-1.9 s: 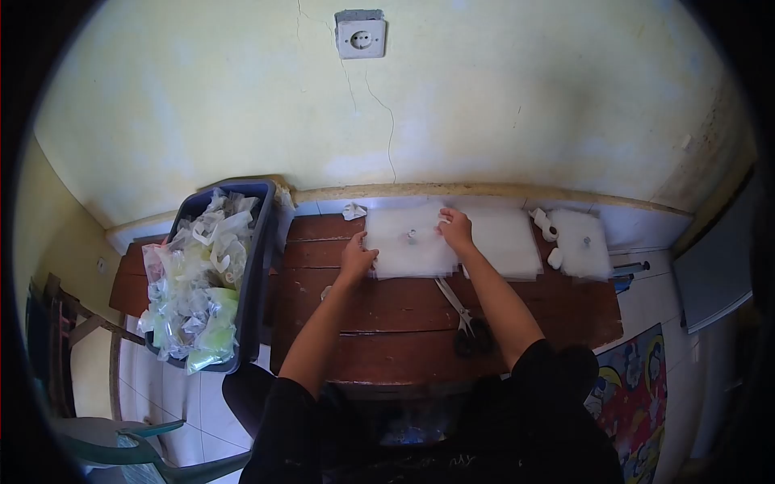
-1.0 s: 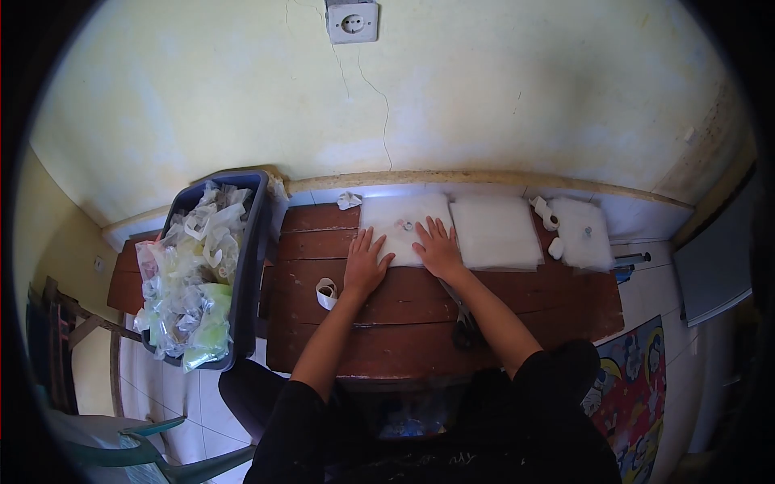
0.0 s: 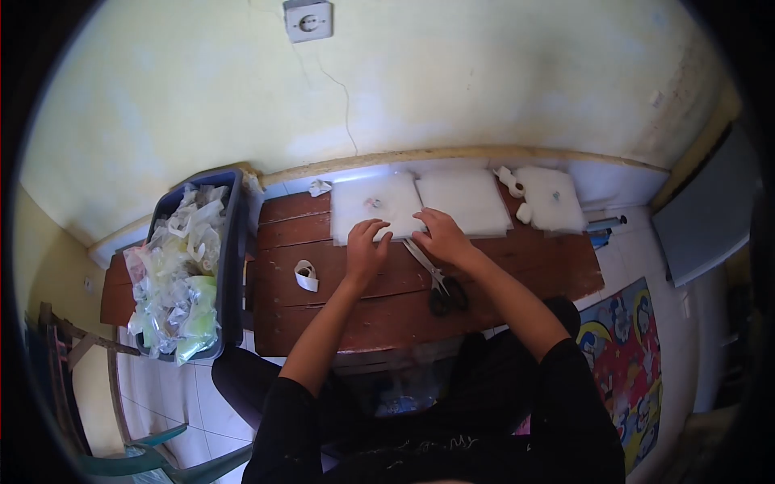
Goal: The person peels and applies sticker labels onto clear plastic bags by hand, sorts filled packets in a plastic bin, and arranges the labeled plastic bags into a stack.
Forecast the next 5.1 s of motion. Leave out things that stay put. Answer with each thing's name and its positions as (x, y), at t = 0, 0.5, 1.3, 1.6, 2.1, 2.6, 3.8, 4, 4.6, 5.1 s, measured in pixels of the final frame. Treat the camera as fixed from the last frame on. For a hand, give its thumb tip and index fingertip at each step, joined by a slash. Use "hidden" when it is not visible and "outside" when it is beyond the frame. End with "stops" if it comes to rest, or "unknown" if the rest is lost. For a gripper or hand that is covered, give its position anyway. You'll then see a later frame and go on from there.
clear plastic bag: (464, 202) (464, 202) (464, 201) (462, 202) (464, 203) (417, 241) (367, 300) stops
left hand: (390, 234)/(386, 224) (444, 243)/(445, 230) (444, 221)/(444, 220) (444, 233)/(440, 225) (442, 228)/(437, 212) (369, 227)/(404, 224) (351, 319)/(324, 286) (361, 321)/(349, 280) (335, 295)/(325, 277) (303, 277)/(293, 269)
right hand: (415, 234)/(416, 215) (457, 241)/(456, 230) (466, 223)/(466, 223) (462, 230)/(468, 227) (478, 207)/(481, 210) (423, 264)/(422, 256) (373, 298)/(370, 276) (369, 287)/(369, 262) (363, 281)/(358, 260) (317, 286)/(311, 271)

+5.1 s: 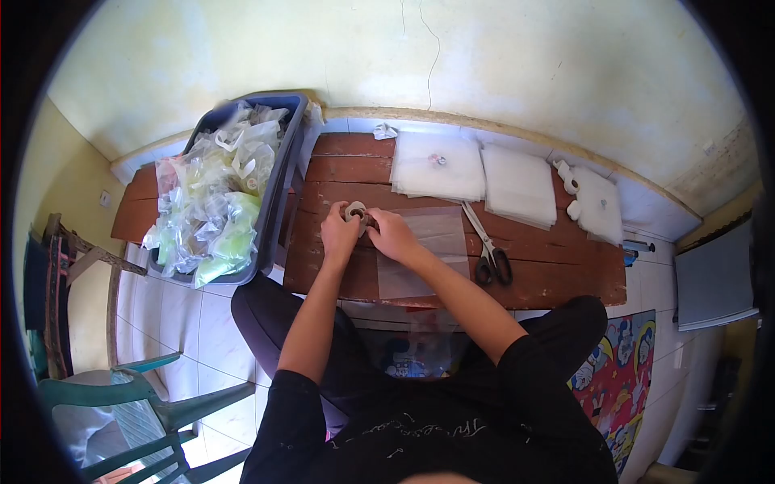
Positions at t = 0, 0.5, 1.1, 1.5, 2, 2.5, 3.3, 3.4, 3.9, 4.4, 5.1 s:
roll of sticker labels: (356, 214) (374, 204) (431, 236) (439, 245) (435, 258) (427, 247) (426, 246) (426, 246) (427, 246) (421, 247) (379, 235)
left hand: (356, 216)/(345, 206) (369, 205)/(369, 195) (403, 231)/(407, 231) (418, 238)/(420, 223) (430, 258)/(433, 253) (430, 250)/(428, 249) (430, 252)/(428, 251) (430, 253)/(427, 253) (432, 252)/(427, 250) (427, 253)/(430, 238) (385, 237)/(390, 225)
right hand: (369, 227)/(366, 211) (375, 217)/(383, 204) (442, 249)/(448, 234) (447, 255)/(446, 234) (444, 261)/(439, 243) (440, 256)/(441, 241) (441, 253)/(442, 243) (441, 254)/(440, 243) (443, 249)/(443, 242) (445, 245)/(441, 242) (442, 246)/(442, 233)

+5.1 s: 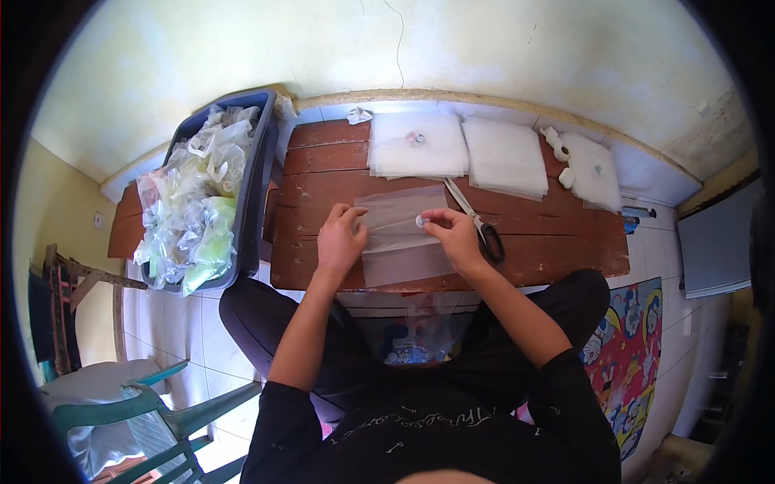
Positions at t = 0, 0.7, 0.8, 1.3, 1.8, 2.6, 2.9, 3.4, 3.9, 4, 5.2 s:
roll of sticker labels: (356, 223) (324, 218) stops
small round sticker: (420, 221) (411, 236) (410, 240) (407, 229) (411, 224) (425, 203) (413, 209) (406, 223) stops
left hand: (363, 224)/(366, 211) (407, 239)/(404, 230) (409, 241)/(406, 235) (398, 226)/(402, 228) (399, 226)/(404, 223) (401, 236)/(402, 209) (399, 231)/(402, 207) (393, 222)/(401, 206) (393, 223)/(400, 205) unknown
right hand: (423, 227)/(422, 214) (413, 237)/(412, 214) (413, 240)/(410, 217) (413, 234)/(414, 232) (416, 225)/(418, 227) (429, 204)/(428, 205) (419, 210)/(418, 213) (411, 223)/(411, 228) stops

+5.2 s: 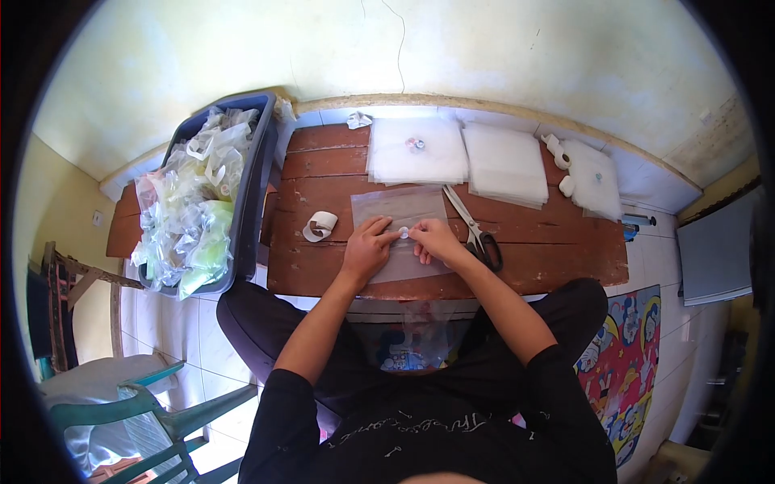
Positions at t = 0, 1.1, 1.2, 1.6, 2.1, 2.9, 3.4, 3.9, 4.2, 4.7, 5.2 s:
roll of sticker labels: (322, 224) (322, 224) (322, 224) (322, 224) (322, 224) (322, 222) (331, 223) (389, 239) (412, 245) (416, 248) (425, 239)
left hand: (387, 236)/(400, 230) (388, 236)/(397, 228) (388, 235)/(395, 228) (387, 230)/(390, 221) (393, 238)/(397, 234) (318, 220)/(314, 203) (328, 223)/(326, 210) (391, 246)/(389, 234) (408, 255)/(408, 236) (404, 252)/(401, 257) (406, 259)/(400, 265)
right hand: (409, 231)/(410, 237) (414, 239)/(407, 231) (414, 237)/(409, 228) (416, 235)/(415, 225) (415, 239)/(413, 228) (338, 224)/(337, 210) (329, 226)/(332, 212) (396, 248)/(393, 230) (422, 256)/(415, 233) (424, 258)/(415, 232) (428, 253)/(422, 227)

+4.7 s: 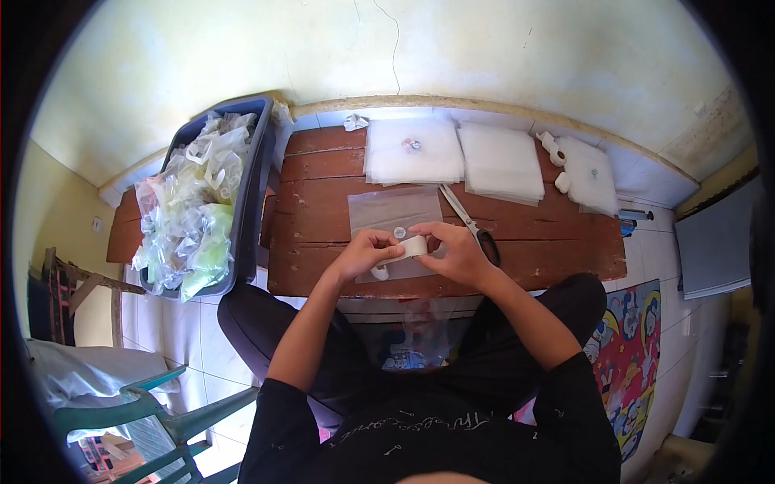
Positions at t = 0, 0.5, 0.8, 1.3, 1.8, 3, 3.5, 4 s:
left hand: (402, 251)/(399, 256) (404, 258)/(399, 264) (407, 262)/(411, 251) (411, 255)/(409, 244) stops

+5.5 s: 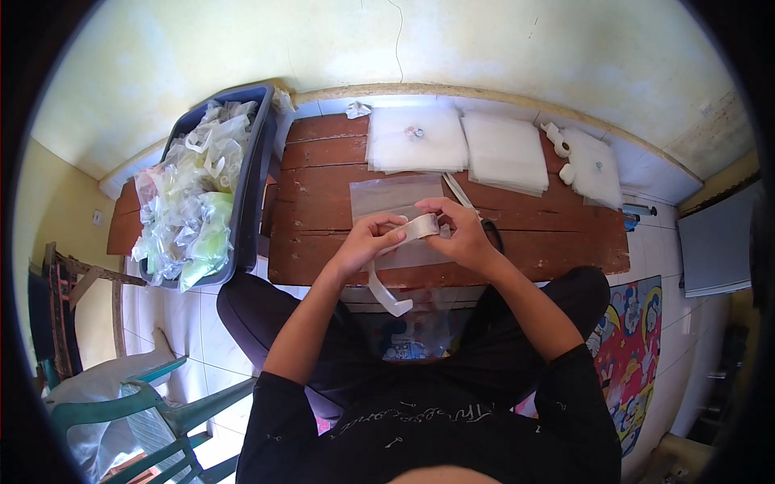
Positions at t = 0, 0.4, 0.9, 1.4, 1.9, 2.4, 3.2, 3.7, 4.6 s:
roll of sticker labels: (423, 226) (422, 231) (419, 230) (416, 234) (416, 240) stops
left hand: (404, 233)/(406, 229) (408, 234)/(407, 236) (403, 228)/(407, 231) (406, 236)/(407, 239) (409, 238)/(408, 245) (413, 241)/(410, 244) (408, 236)/(407, 242) (412, 251)/(407, 256) (404, 245)/(398, 243)
right hand: (426, 235)/(419, 204) (427, 236)/(415, 211) (421, 245)/(418, 220) (417, 246)/(416, 223) (417, 247)/(415, 232) (418, 243)/(419, 238) (415, 248)/(416, 237) (415, 255)/(416, 246) (415, 249)/(415, 243)

